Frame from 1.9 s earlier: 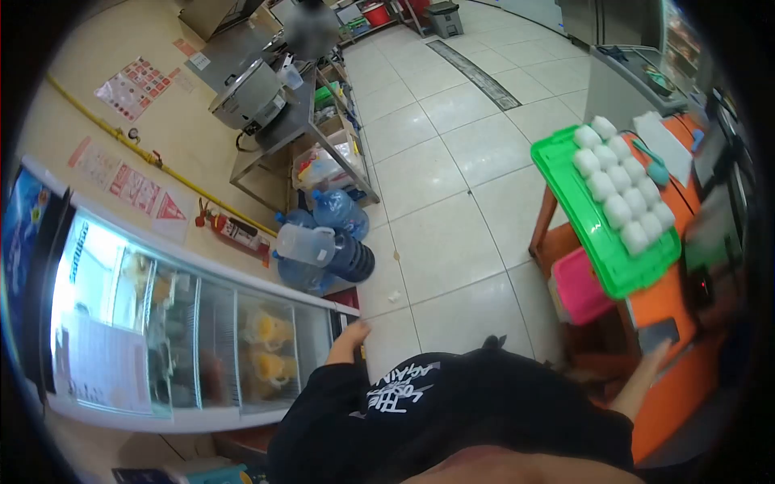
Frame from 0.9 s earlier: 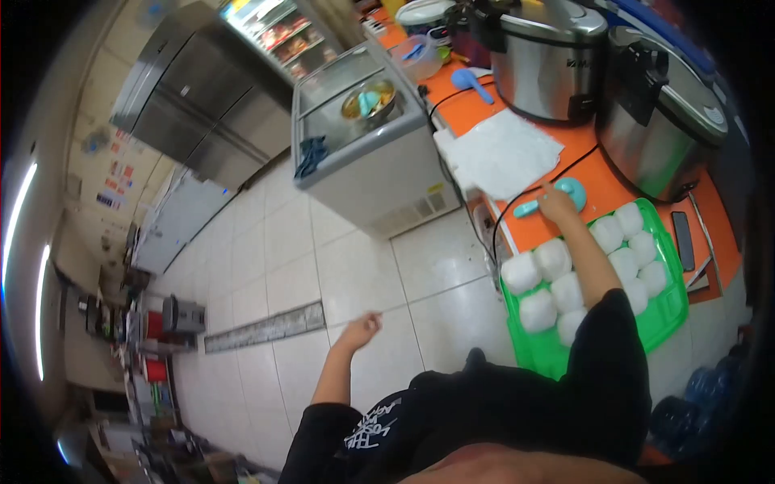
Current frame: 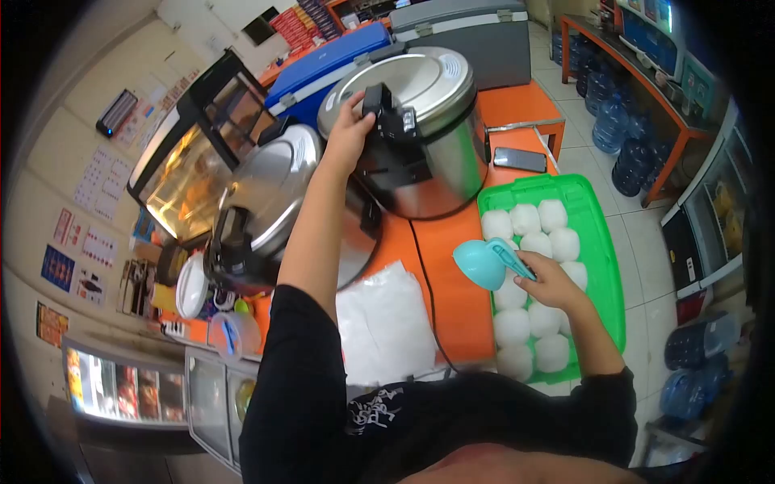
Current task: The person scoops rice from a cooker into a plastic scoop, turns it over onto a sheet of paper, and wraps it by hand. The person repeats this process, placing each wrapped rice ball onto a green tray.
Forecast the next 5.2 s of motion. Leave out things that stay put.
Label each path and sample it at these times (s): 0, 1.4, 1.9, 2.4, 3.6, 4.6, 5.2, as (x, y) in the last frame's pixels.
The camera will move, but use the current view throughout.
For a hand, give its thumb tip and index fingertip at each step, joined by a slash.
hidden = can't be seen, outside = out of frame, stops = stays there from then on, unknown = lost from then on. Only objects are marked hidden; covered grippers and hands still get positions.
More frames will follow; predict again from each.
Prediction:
teal plastic rice scoop: (487, 263) (403, 89) (390, 124) (367, 124) (376, 130) (521, 246) (420, 293)
hinged rice cooker lid: (400, 90) (325, 48) (325, 48) (325, 48) (325, 48) hidden hidden
stack of white wrapping papers: (384, 324) (384, 324) (384, 324) (384, 324) (384, 324) (478, 300) (415, 299)
rice ball with white paper wrapper: hidden hidden hidden hidden (365, 135) (496, 223) (444, 271)
left hand: (373, 112)/(357, 89) (393, 153)/(394, 148) (377, 173)/(374, 168) (358, 222)/(358, 219) (391, 250)/(378, 219) (431, 290)/(435, 281) (409, 342)/(412, 322)
right hand: (519, 269)/(514, 249) (412, 82)/(408, 69) (394, 114)/(390, 113) (381, 104)/(354, 104) (381, 121)/(389, 123) (522, 271)/(511, 275) (445, 307)/(433, 286)

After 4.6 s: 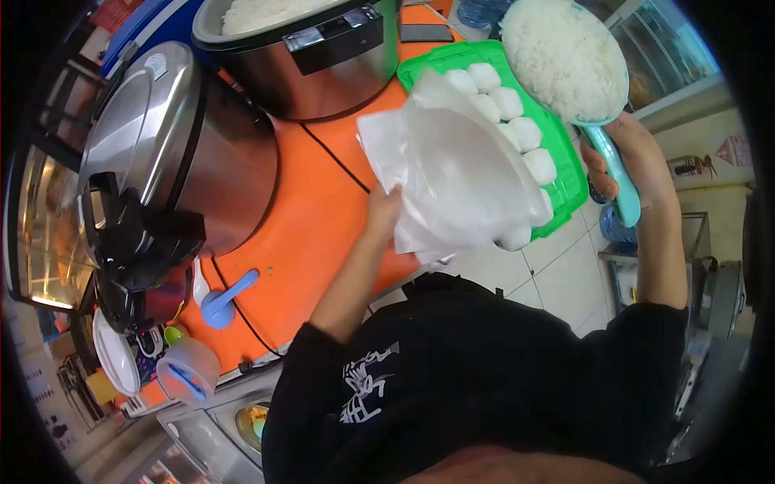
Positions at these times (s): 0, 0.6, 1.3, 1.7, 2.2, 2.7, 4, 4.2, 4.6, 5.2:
teal plastic rice scoop: (575, 85) (379, 194) (371, 124) (383, 133) (377, 125) (323, 141) stops
stack of white wrapping papers: (451, 175) (382, 205) stops
rice ball with white paper wrapper: (563, 58) (436, 144) (372, 195) (377, 204) (373, 195) stops
left hand: (393, 184)/(389, 174) (389, 257)/(383, 232) (378, 258)/(376, 250) (356, 251)/(351, 247) (358, 206)/(348, 193) (365, 225)/(346, 203) (369, 255)/(363, 256) (342, 219)/(341, 227) (347, 239)/(352, 257) (365, 223)/(360, 210)
right hand: (598, 108)/(576, 115) (417, 196)/(395, 179) (397, 128)/(377, 105) (423, 189)/(424, 187) (404, 139)/(383, 124) (365, 153)/(351, 144) (424, 201)/(425, 197) (399, 165)/(405, 166) (404, 170)/(407, 173) (369, 173)/(357, 171)

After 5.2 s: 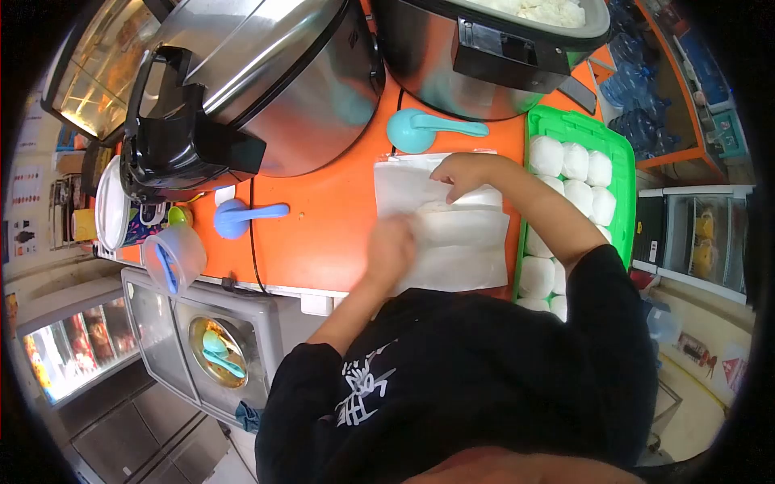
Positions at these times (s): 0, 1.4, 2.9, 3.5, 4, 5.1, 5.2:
teal plastic rice scoop: (423, 129) (423, 129) (423, 129) (417, 150) outside outside outside
rice ball with white paper wrapper: (438, 218) (439, 223) (590, 319) hidden hidden hidden hidden
left hand: (417, 237)/(420, 222) (409, 225)/(416, 209) (483, 218)/(490, 198) (424, 95)/(406, 51) (509, 44)/(511, 11) (507, 47)/(511, 25) (508, 47)/(513, 27)
right hand: (448, 190)/(438, 180) (457, 235)/(461, 222) (601, 267)/(615, 257) (464, 167)/(458, 142) outside outside outside

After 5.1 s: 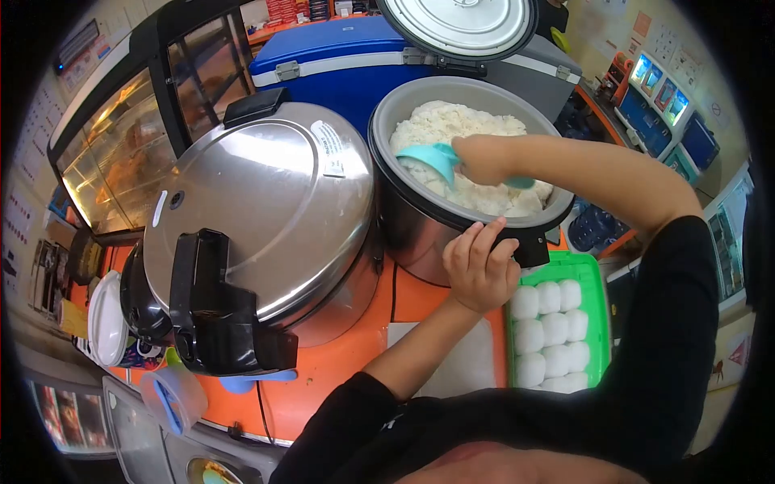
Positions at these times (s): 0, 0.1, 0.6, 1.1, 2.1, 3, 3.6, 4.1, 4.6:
teal plastic rice scoop: (436, 162) (447, 175) (462, 172) (481, 368) (501, 327) (501, 327) (466, 308) (457, 306) (457, 306)
stack of white wrapping papers: (451, 358) (451, 358) (451, 358) (451, 358) (451, 358) (451, 358) (451, 358) (451, 358) (424, 382)
rice ball with white paper wrapper: hidden hidden (446, 171) (469, 359) (444, 372) (437, 367) (437, 369) (437, 373) (417, 378)
left hand: (503, 252)/(510, 237) (505, 253)/(511, 238) (497, 268)/(500, 252) (434, 429)/(443, 413) (444, 418)/(439, 418) (399, 373)/(391, 374) (401, 394)/(392, 399) (397, 389)/(378, 387) (375, 410)/(371, 407)
right hand: (464, 171)/(469, 158) (479, 188)/(485, 173) (487, 174)/(496, 182) (499, 368)/(489, 351) (477, 418)/(475, 409) (468, 354)/(473, 353) (492, 320)/(475, 303) (483, 356)/(488, 339) (463, 372)/(472, 353)

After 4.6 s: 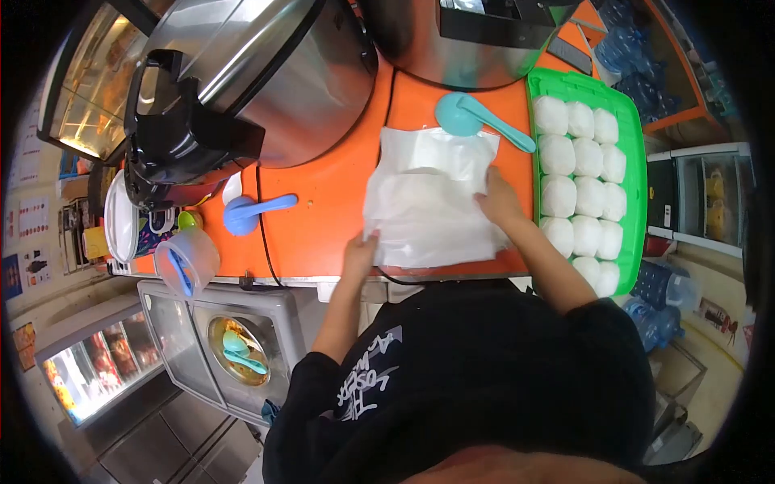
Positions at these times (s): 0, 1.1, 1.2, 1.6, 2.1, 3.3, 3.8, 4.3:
stack of white wrapping papers: (435, 200) (440, 204) (439, 204) (450, 203) (465, 209) (429, 212) stops
rice ball with white paper wrapper: (426, 194) (438, 198) (439, 198) (442, 201) (466, 201) (426, 213) stops
left hand: (378, 231)/(376, 230) (394, 213)/(376, 202) (387, 216)/(370, 206) (403, 250)/(388, 237) (412, 224)/(401, 215) (366, 183)/(350, 168) (405, 239)/(402, 226) (383, 246)/(379, 258)
right hand: (479, 190)/(490, 170) (485, 191)/(493, 178) (484, 190)/(492, 177) (487, 187)/(497, 174) (513, 185)/(519, 177) (444, 161)/(440, 147) (426, 171)/(413, 155) (423, 159)/(424, 155)

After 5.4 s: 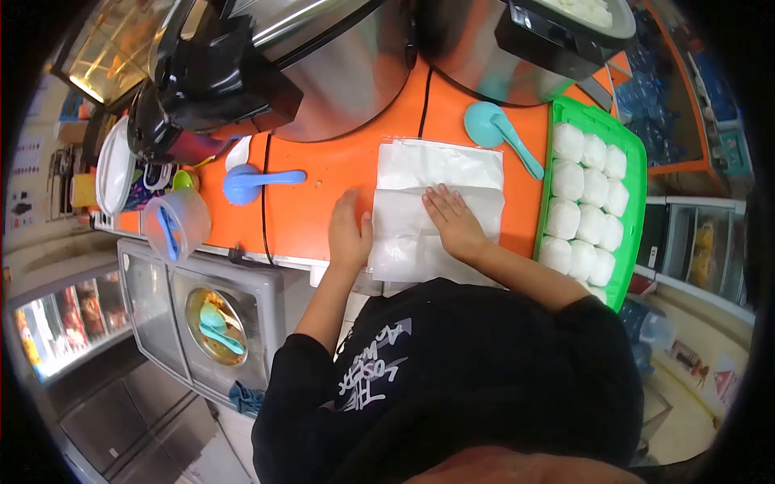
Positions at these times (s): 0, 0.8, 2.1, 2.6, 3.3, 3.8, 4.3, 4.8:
teal plastic rice scoop: (493, 128) (493, 128) (493, 128) (493, 128) (493, 128) (519, 82) outside outside
rice ball with white paper wrapper: (436, 209) (437, 204) (530, 209) (561, 244) (633, 183) stops
left hand: (382, 218)/(374, 198) (411, 207)/(407, 196) (478, 202)/(469, 181) (548, 248)/(542, 226) (456, 243)/(460, 207) (448, 154)/(434, 116) (550, 24)/outside (548, 27)/outside
right hand: (444, 219)/(427, 196) (464, 206)/(463, 198) (539, 198)/(535, 187) (584, 233)/(560, 213) (636, 168)/(641, 173) (587, 87)/(590, 43) outside outside

